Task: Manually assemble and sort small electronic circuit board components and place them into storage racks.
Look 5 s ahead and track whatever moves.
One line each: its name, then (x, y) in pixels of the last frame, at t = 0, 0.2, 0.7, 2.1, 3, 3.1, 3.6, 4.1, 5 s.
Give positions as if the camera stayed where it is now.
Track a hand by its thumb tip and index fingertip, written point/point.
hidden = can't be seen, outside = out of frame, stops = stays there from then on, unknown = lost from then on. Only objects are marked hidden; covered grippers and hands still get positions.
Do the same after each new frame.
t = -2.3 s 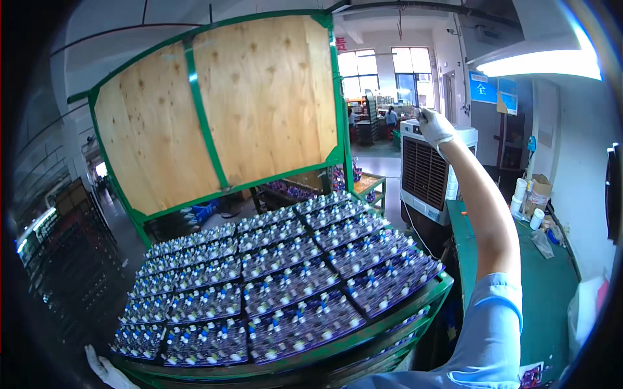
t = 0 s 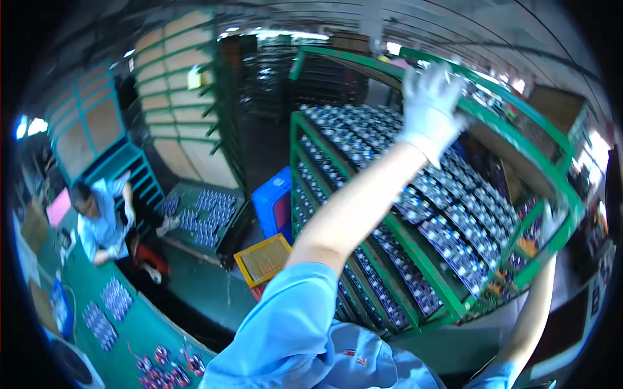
green-framed hinged plywood shelf: (477, 122) (442, 130) (439, 147) hidden hidden hidden hidden hidden (398, 186)
purple circuit board panel: (121, 305) (121, 305) (121, 305) (121, 305) (117, 319) (121, 319) (125, 331) (127, 333) (109, 367)
purple circuit board panel: (112, 291) (112, 291) (112, 291) (112, 291) (112, 304) (112, 303) (119, 310) (123, 307) hidden
left hand: (463, 117)/(460, 83) (433, 148)/(431, 119) (413, 182)/(422, 151) (263, 363)/(259, 376) (124, 308)/(131, 325) (127, 304)/(129, 324) (143, 318)/(134, 330) (141, 326)/(133, 330) (118, 355)/(122, 382)
right hand: (545, 201)/(547, 194) (546, 204)/(541, 193) (535, 216)/(532, 204) (209, 358)/(210, 362) (120, 301)/(121, 297) (123, 302)/(126, 299) (133, 297)/(126, 305) (133, 293)/(129, 303) (88, 309)/(87, 314)

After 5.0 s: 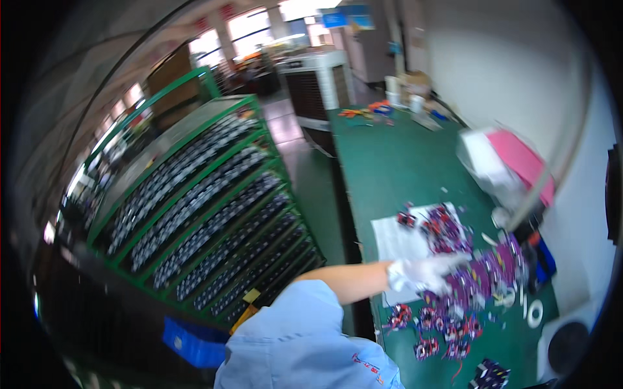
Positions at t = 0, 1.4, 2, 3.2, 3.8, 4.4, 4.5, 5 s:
purple circuit board panel: (472, 282) (112, 174) hidden (119, 168) (119, 168) hidden hidden hidden
purple circuit board panel: hidden (138, 143) (106, 180) (113, 177) (113, 177) hidden hidden hidden
pink paper slip: hidden (152, 162) (152, 162) (157, 159) (231, 144) (319, 175) (325, 176) (333, 189)
left hand: (447, 297)/(468, 269) (106, 188)/(108, 180) (87, 171)/(84, 177) (155, 170)/(154, 170) (214, 140)/(215, 141) (305, 167)/(320, 175) (316, 176)/(318, 179) (330, 190)/(345, 181)
right hand: outside (152, 131)/(153, 131) (121, 169)/(121, 168) (182, 129)/(190, 124) (247, 138)/(250, 136) (316, 178)/(317, 176) (324, 180)/(325, 180) (332, 189)/(338, 189)

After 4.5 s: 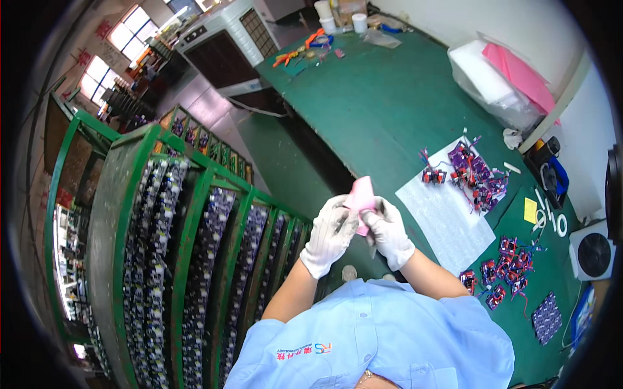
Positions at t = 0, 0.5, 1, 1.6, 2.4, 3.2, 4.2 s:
pink paper slip: (360, 202) (372, 211) (398, 158) (320, 94) hidden hidden hidden
left hand: (356, 215)/(352, 212) (379, 222)/(383, 189) (397, 157)/(407, 162) (318, 79)/(325, 78) (215, 39)/(231, 38) (393, 98)/(396, 94) (524, 247)/(518, 252)
right hand: (365, 212)/(360, 206) (373, 212)/(377, 203) (452, 195)/(458, 187) (449, 203)/(448, 205) (368, 97)/(373, 102) (401, 130)/(404, 136) (493, 319)/(492, 317)

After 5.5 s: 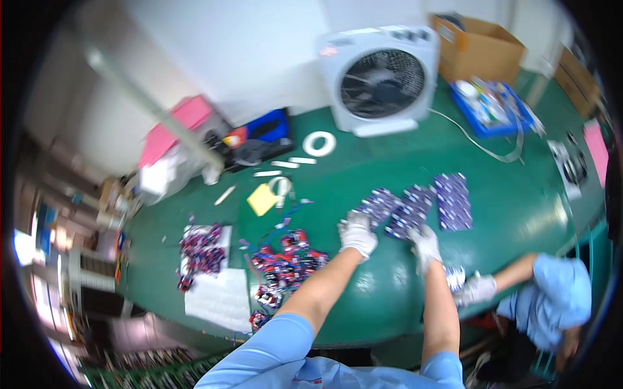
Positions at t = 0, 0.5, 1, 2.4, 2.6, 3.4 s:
purple circuit board panel: (375, 209) (302, 220) (336, 199) hidden hidden hidden
purple circuit board panel: (411, 212) (336, 196) (384, 218) (106, 361) hidden hidden
small metal hand tool: hidden hidden (393, 273) (145, 368) outside hidden
left hand: (369, 232)/(364, 216) (268, 216)/(274, 205) (320, 198)/(324, 203) unknown
right hand: (410, 229)/(414, 226) (352, 235)/(351, 232) (396, 238)/(398, 239) (116, 352)/(113, 343) unknown

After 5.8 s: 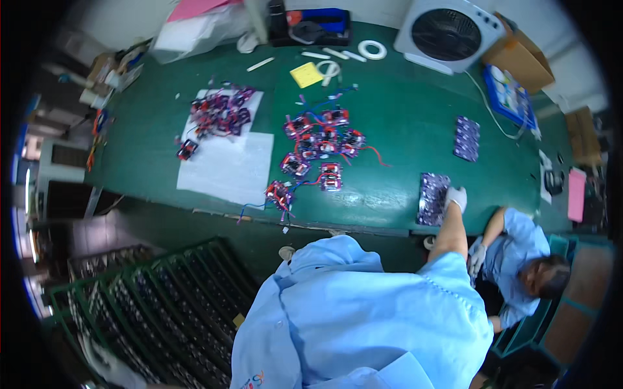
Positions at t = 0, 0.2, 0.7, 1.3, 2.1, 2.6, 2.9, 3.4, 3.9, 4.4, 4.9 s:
purple circuit board panel: (433, 199) (434, 196) (362, 207) (100, 229) hidden hidden outside hidden outside hidden hidden
small metal hand tool: hidden hidden hidden hidden outside (143, 380) (141, 374) (143, 374) (148, 377) (152, 371) (190, 326)
left hand: (93, 325)/(79, 311) (104, 321)/(95, 309) (302, 193)/(300, 173) (148, 267)/(117, 272) unknown
right hand: (454, 187)/(459, 187) (444, 188)/(441, 189) (430, 147)/(427, 130) (107, 252)/(104, 232) outside (132, 384)/(129, 382) (132, 379)/(129, 377) (136, 380)/(135, 379) (142, 383)/(142, 382) (140, 375)/(140, 373) (173, 332)/(175, 330)

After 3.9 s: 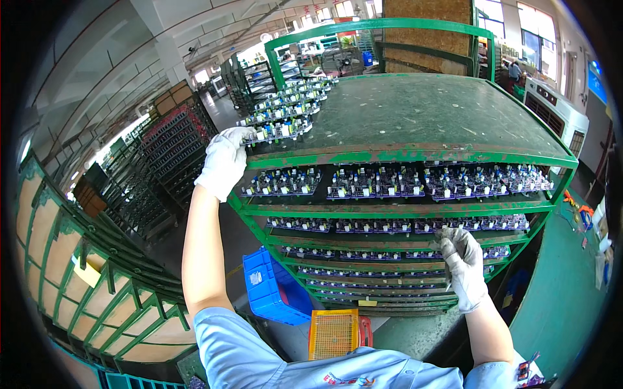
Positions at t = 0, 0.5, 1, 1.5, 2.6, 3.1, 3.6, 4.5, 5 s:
purple circuit board panel: (278, 131) (265, 143) hidden hidden hidden hidden hidden hidden hidden
blue plastic crate: (275, 289) (275, 289) (275, 289) (275, 289) (271, 283) (245, 281) (213, 345) outside hidden
small metal hand tool: (449, 277) (449, 287) (440, 357) hidden hidden hidden hidden hidden hidden
left hand: (236, 148)/(249, 132) (224, 148)/(230, 125) (213, 264)/(211, 257) (275, 381)/(275, 380) (260, 309)/(259, 310) (225, 309)/(224, 306) (163, 376)/(150, 361) outside (495, 388)/outside
right hand: (445, 243)/(443, 240) (454, 251)/(452, 246) (447, 320)/(444, 317) outside (282, 292)/(291, 291) (257, 282)/(263, 288) (209, 350)/(215, 343) unknown

